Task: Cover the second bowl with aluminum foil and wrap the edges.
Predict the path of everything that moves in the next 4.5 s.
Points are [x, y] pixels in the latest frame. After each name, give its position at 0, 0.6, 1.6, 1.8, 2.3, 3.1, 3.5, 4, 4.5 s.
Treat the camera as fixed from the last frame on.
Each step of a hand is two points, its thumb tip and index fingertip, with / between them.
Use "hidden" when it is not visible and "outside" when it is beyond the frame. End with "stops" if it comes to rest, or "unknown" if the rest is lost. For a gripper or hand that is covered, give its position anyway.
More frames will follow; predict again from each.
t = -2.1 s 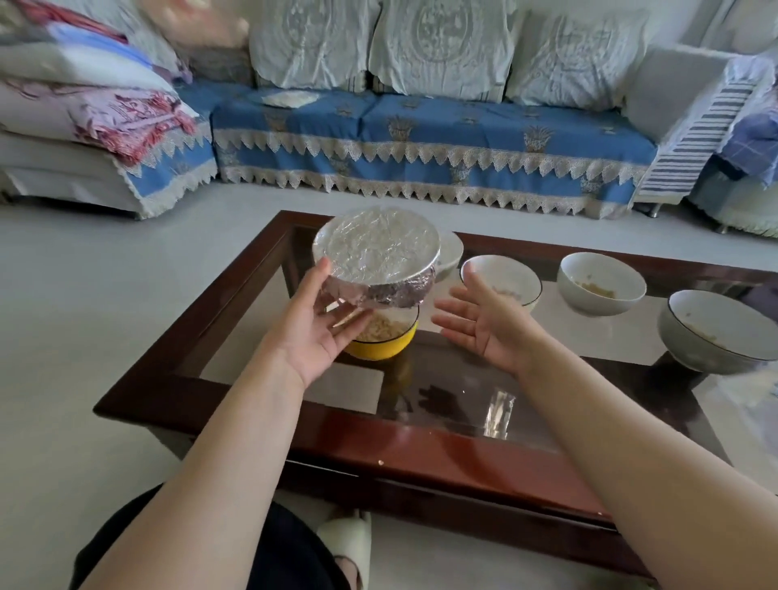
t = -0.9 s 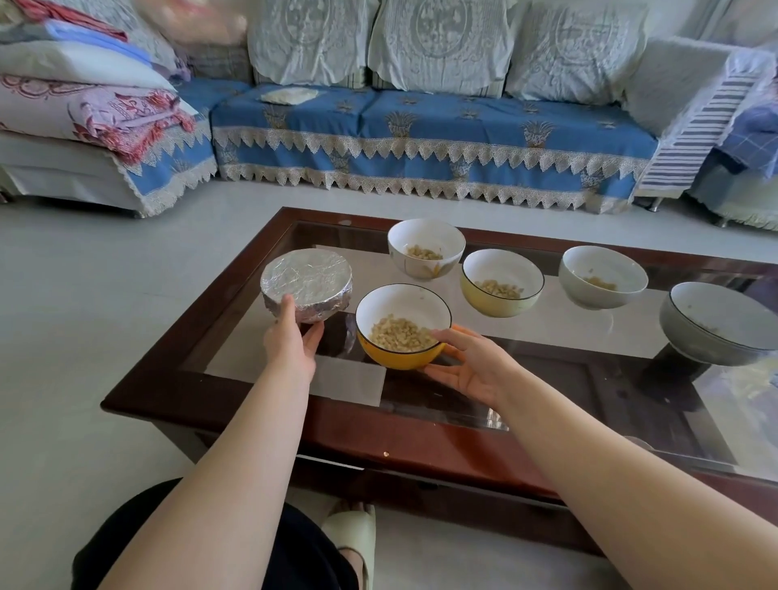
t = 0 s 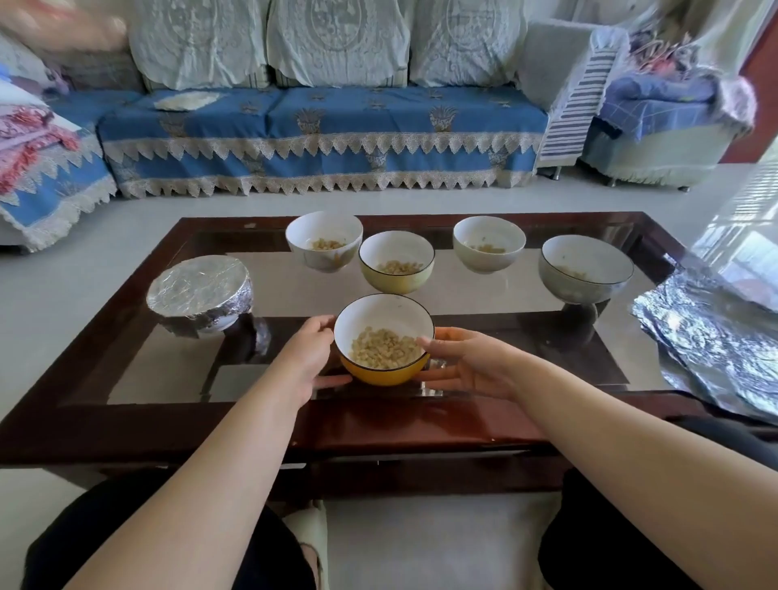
yellow bowl with dark rim: [384, 339] [427, 342] [427, 342] [427, 342] hidden hidden hidden hidden hidden
aluminum foil sheet: [711, 331] outside [735, 231] [580, 215] [433, 320] [435, 324] [438, 323] [448, 321] [447, 323]
left hand: [327, 329]/[341, 318] [429, 298]/[430, 286] [428, 272]/[438, 267] [398, 228]/[430, 263] [366, 300]/[339, 284] [400, 319]/[347, 314] [378, 291]/[347, 262] [454, 369]/[434, 297] [468, 373]/[439, 296]
right hand: [416, 341]/[413, 340] [644, 308]/[649, 297] [678, 257]/[671, 251] [524, 288]/[513, 259] [449, 314]/[455, 289] [455, 328]/[457, 332] [456, 327]/[460, 330] [454, 327]/[459, 332] [440, 312]/[437, 272]

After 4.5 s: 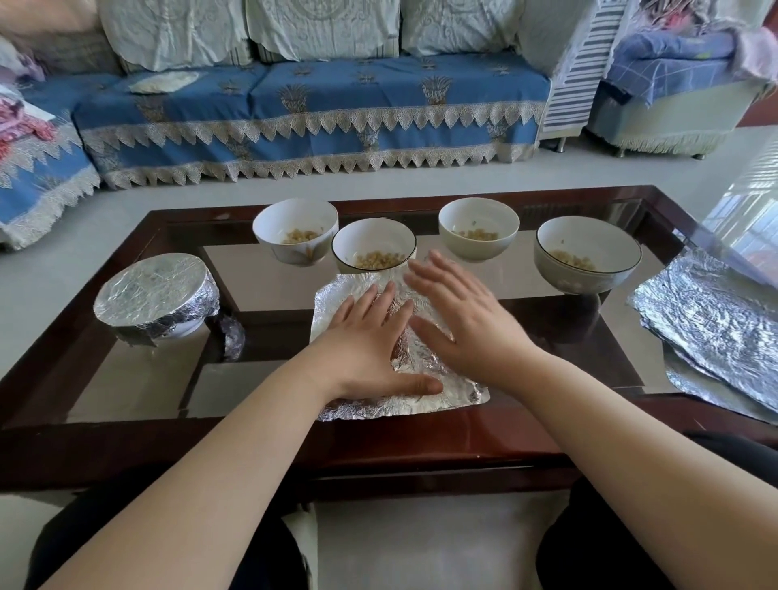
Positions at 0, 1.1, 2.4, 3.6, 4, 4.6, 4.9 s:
left hand: [441, 386]/[414, 293] [433, 372]/[399, 283] [435, 375]/[403, 288] [396, 379]/[335, 294] [398, 381]/[332, 291] [427, 327]/[418, 284] [412, 310]/[410, 279]
right hand: [408, 317]/[408, 268] [416, 330]/[401, 286] [409, 383]/[404, 287] [397, 401]/[423, 304] [402, 395]/[434, 289] [411, 346]/[429, 281] [412, 357]/[423, 287]

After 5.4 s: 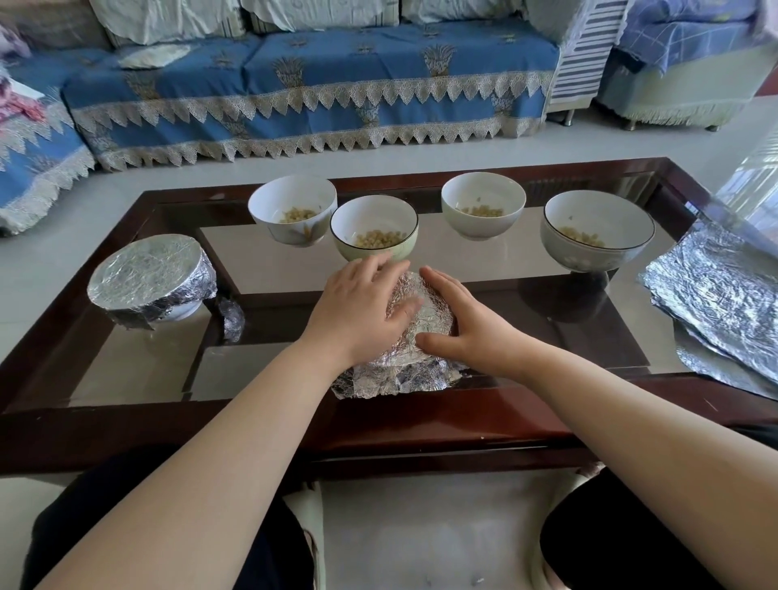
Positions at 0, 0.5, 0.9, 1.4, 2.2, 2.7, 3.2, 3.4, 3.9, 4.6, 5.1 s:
left hand: [422, 296]/[405, 258] [444, 353]/[405, 264] [444, 350]/[409, 263] [443, 351]/[410, 265] [445, 350]/[425, 276] [443, 348]/[419, 274] [449, 339]/[412, 274] [449, 333]/[397, 277] [437, 366]/[390, 275] [436, 361]/[395, 282] [437, 360]/[394, 282]
right hand: [417, 339]/[426, 269] [438, 298]/[444, 311] [443, 307]/[428, 294] [444, 305]/[430, 303] [447, 296]/[440, 320] [437, 314]/[436, 312] [461, 304]/[438, 306] [432, 295]/[432, 300] [428, 296]/[427, 299] [435, 306]/[430, 312] [441, 300]/[431, 317]

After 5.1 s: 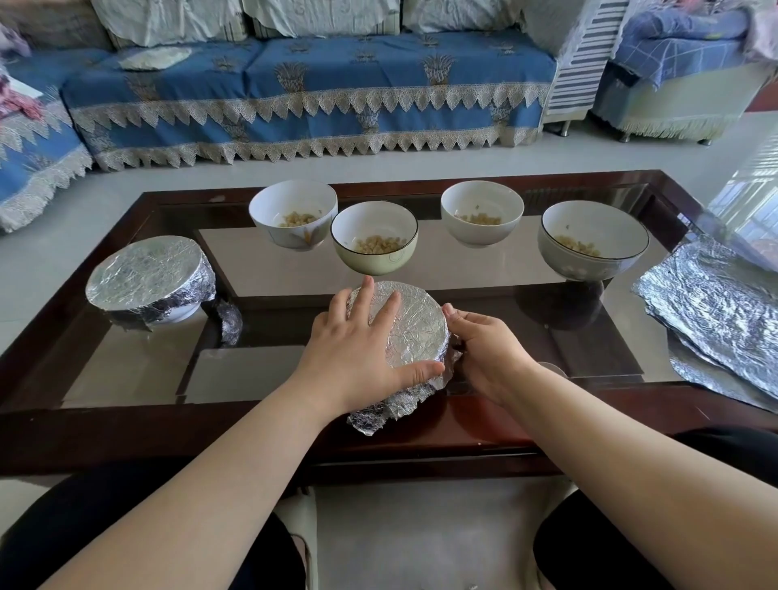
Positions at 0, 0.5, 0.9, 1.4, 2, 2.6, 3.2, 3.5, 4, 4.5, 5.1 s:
left hand: [436, 366]/[394, 287] [437, 365]/[395, 288] [437, 363]/[393, 286] [443, 356]/[391, 284] [432, 353]/[385, 285] stops
right hand: [440, 306]/[430, 323] [435, 296]/[438, 339] [436, 312]/[431, 310] [449, 324]/[439, 320] [436, 311]/[427, 317] [439, 315]/[418, 318] [438, 306]/[434, 324] [441, 307]/[436, 312] [448, 305]/[440, 312] [443, 305]/[436, 307] [441, 306]/[435, 316]

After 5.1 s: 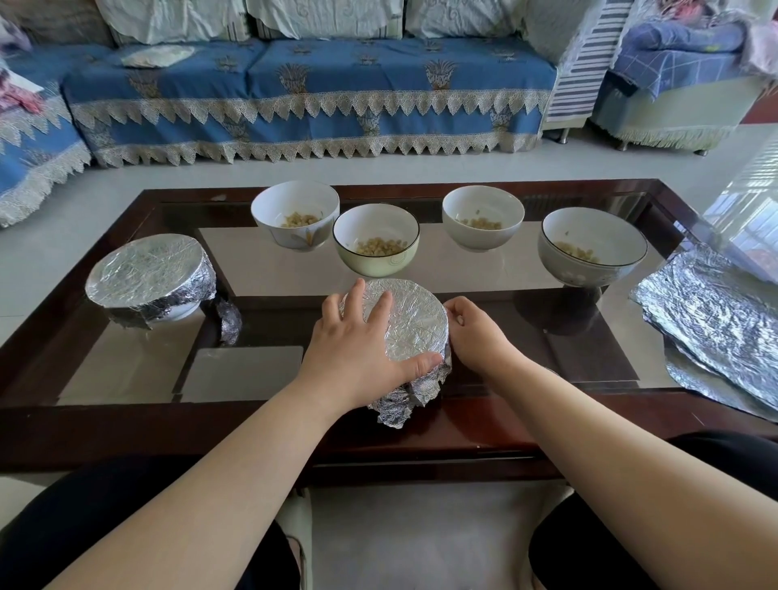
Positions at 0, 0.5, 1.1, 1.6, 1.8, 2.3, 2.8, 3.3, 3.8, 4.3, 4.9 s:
right hand: [441, 309]/[436, 319] [444, 309]/[442, 317] [450, 334]/[433, 324] [439, 325]/[439, 326] [443, 322]/[441, 324] [461, 313]/[428, 325] [442, 301]/[442, 312] [440, 301]/[427, 317] [440, 315]/[420, 319] [443, 312]/[428, 325] [454, 329]/[448, 317]

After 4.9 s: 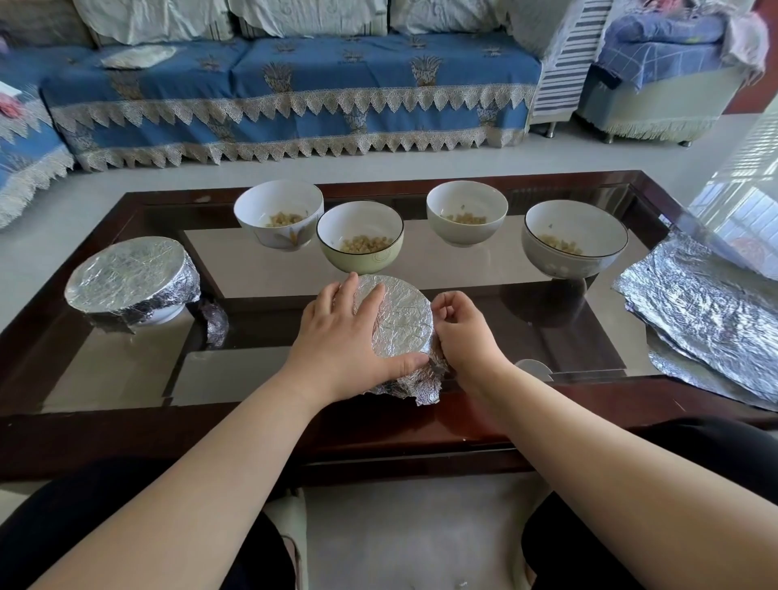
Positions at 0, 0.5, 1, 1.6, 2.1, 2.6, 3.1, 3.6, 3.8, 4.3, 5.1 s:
left hand: [421, 354]/[378, 278] [427, 347]/[372, 276] [429, 359]/[360, 282] [427, 360]/[367, 282] [425, 358]/[368, 280] [427, 358]/[370, 281] [430, 349]/[364, 279] stops
right hand: [439, 324]/[432, 312] [435, 302]/[429, 309] [428, 301]/[426, 304] [434, 304]/[424, 308] [434, 304]/[423, 318] [431, 320]/[434, 309] [431, 304]/[434, 313] [435, 309]/[419, 316] [438, 310]/[418, 321] [438, 305]/[430, 330] [445, 323]/[439, 311]

